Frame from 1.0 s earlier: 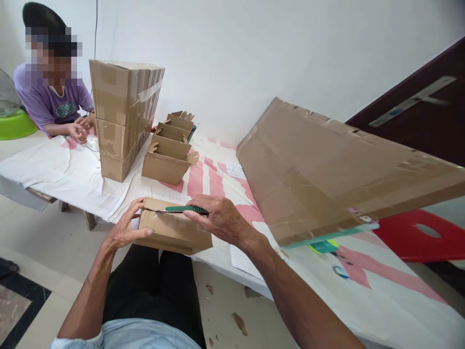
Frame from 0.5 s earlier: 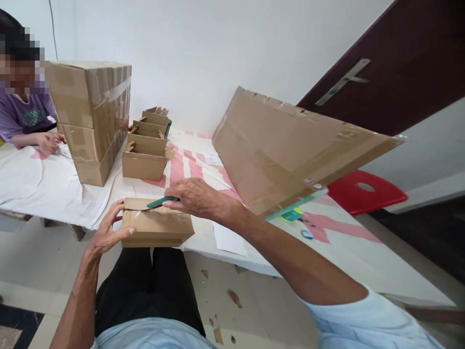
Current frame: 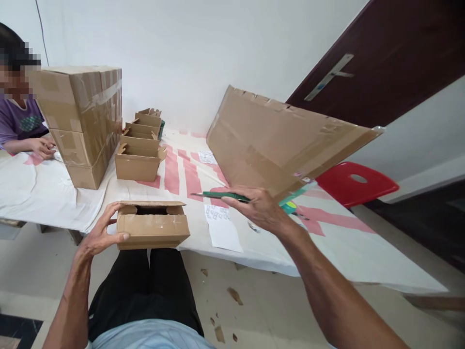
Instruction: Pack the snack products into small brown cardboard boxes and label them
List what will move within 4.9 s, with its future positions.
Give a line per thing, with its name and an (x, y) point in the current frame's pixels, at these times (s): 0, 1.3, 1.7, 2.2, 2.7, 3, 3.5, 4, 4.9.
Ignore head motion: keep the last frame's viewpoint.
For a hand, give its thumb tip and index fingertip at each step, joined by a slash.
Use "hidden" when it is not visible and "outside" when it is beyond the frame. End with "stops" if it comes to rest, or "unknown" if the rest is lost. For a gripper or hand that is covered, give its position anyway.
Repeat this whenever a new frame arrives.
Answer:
green utility knife: (222, 196) (196, 221) stops
blue snack packet: hidden (158, 227) (158, 227) (158, 227) (158, 227) (158, 227) (155, 231) (154, 231) (161, 208)
left hand: (128, 232)/(127, 205) (129, 231)/(126, 194) (133, 236)/(125, 193) (132, 237)/(125, 194) (132, 241)/(123, 195) (131, 247)/(122, 197) (131, 248)/(123, 199) (132, 247)/(125, 199) (134, 233)/(127, 190)
right hand: (219, 198)/(214, 198) (184, 242)/(174, 243) (177, 238)/(175, 229) (181, 214)/(176, 207) (191, 216)/(190, 210) (183, 219)/(177, 219) (175, 229)/(172, 230) (172, 230)/(171, 230) (185, 190)/(182, 200)

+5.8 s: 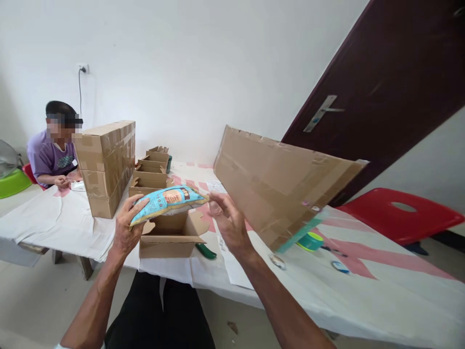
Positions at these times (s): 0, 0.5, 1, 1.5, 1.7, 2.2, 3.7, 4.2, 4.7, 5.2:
small brown cardboard box: (169, 236) (169, 236) (169, 236) (169, 236) (169, 236) (169, 236) (162, 225) (147, 222) (148, 226) (147, 233)
blue snack packet: (169, 204) (168, 206) (158, 214) (162, 177) (162, 175) (155, 184) (154, 203) stops
left hand: (150, 214)/(154, 201) (137, 200)/(144, 194) (148, 209)/(146, 210) (143, 182)/(135, 171) (142, 180)/(133, 168) (141, 185)/(135, 178) (136, 208)/(130, 203) (120, 228)/(117, 222) (117, 225)/(119, 225) (109, 244)/(111, 235)
right hand: (209, 201)/(200, 195) (189, 206)/(186, 196) (171, 211)/(172, 213) (185, 178)/(179, 169) (187, 176)/(180, 167) (178, 189)/(174, 178) (179, 214)/(179, 219) (163, 211)/(173, 213) (152, 201)/(159, 208) (160, 195)/(161, 205)

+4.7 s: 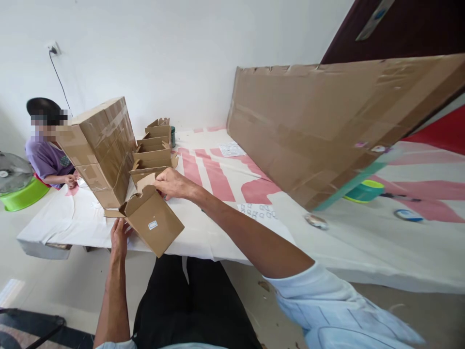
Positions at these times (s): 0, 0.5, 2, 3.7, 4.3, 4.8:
small brown cardboard box: (149, 217) (150, 225) (148, 223) (149, 226) (170, 222) (154, 190)
left hand: (124, 217)/(127, 216) (120, 237)/(123, 228) (124, 242)/(123, 233) (133, 241)/(127, 226) (150, 239)/(140, 209) (135, 203)/(131, 207)
right hand: (151, 188)/(159, 194) (157, 180)/(161, 191) (174, 226)/(168, 223) (178, 234)/(176, 215) (191, 241)/(193, 235) (171, 211)/(173, 194)

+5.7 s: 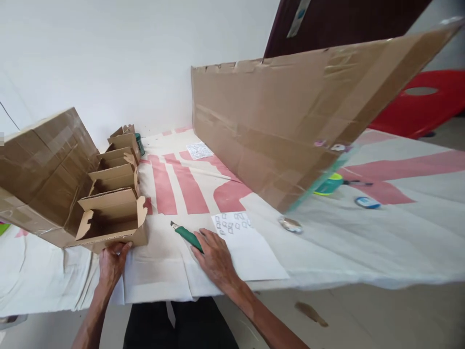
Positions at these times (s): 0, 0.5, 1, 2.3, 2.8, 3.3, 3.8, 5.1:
small brown cardboard box: (113, 222) (121, 198) (121, 188) stops
white sheet of labels: (249, 246) (249, 246) (249, 246) (249, 246) (236, 241) (232, 253) (238, 262) (241, 264)
left hand: (129, 243)/(130, 250) (131, 217)/(129, 228) (128, 203)/(127, 211) (142, 219)/(140, 217) (243, 303)/(243, 275) (229, 284)/(222, 281) (221, 273)/(214, 244) (223, 274)/(214, 242)
right hand: (195, 243)/(191, 232) (197, 243)/(192, 234) (198, 244)/(193, 233) (182, 248)/(179, 235) (252, 260)/(243, 253) (242, 236)/(233, 236) (218, 226)/(215, 227) (219, 226)/(220, 232)

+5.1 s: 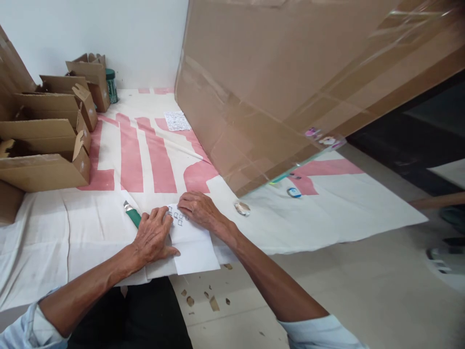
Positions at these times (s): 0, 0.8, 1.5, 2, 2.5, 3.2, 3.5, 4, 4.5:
left hand: (176, 253)/(173, 224) (176, 252)/(175, 224) (167, 222)/(175, 216) (162, 213)/(173, 212) (164, 206)/(179, 202) (157, 209)/(171, 201) (157, 212)/(173, 208) (160, 215)/(178, 212) (168, 218)/(180, 216)
right hand: (180, 206)/(180, 212) (180, 210)/(176, 212) (183, 214)/(173, 211) (205, 206)/(192, 201) (204, 209)/(194, 207) (186, 211)/(181, 214) (185, 211)/(181, 215) (183, 211)/(178, 213) (184, 210)/(177, 211)

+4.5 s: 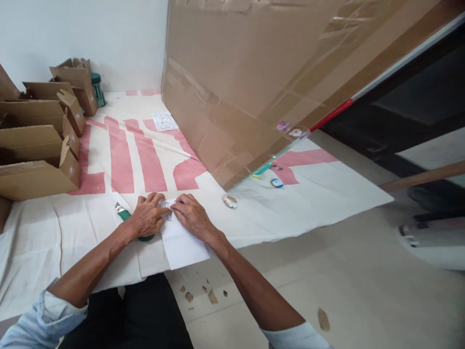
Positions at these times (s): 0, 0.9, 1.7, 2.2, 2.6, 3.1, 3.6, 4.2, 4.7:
left hand: (159, 218)/(172, 215) (158, 219)/(171, 214) (157, 209)/(170, 205) (160, 205)/(172, 202) stops
right hand: (175, 208)/(169, 210) (177, 210)/(170, 213) (192, 204)/(182, 204) (182, 203)/(177, 204) (180, 201)/(178, 206) (174, 202)/(172, 206) (173, 204)/(171, 209) (182, 205)/(174, 206) (179, 213)/(178, 212)

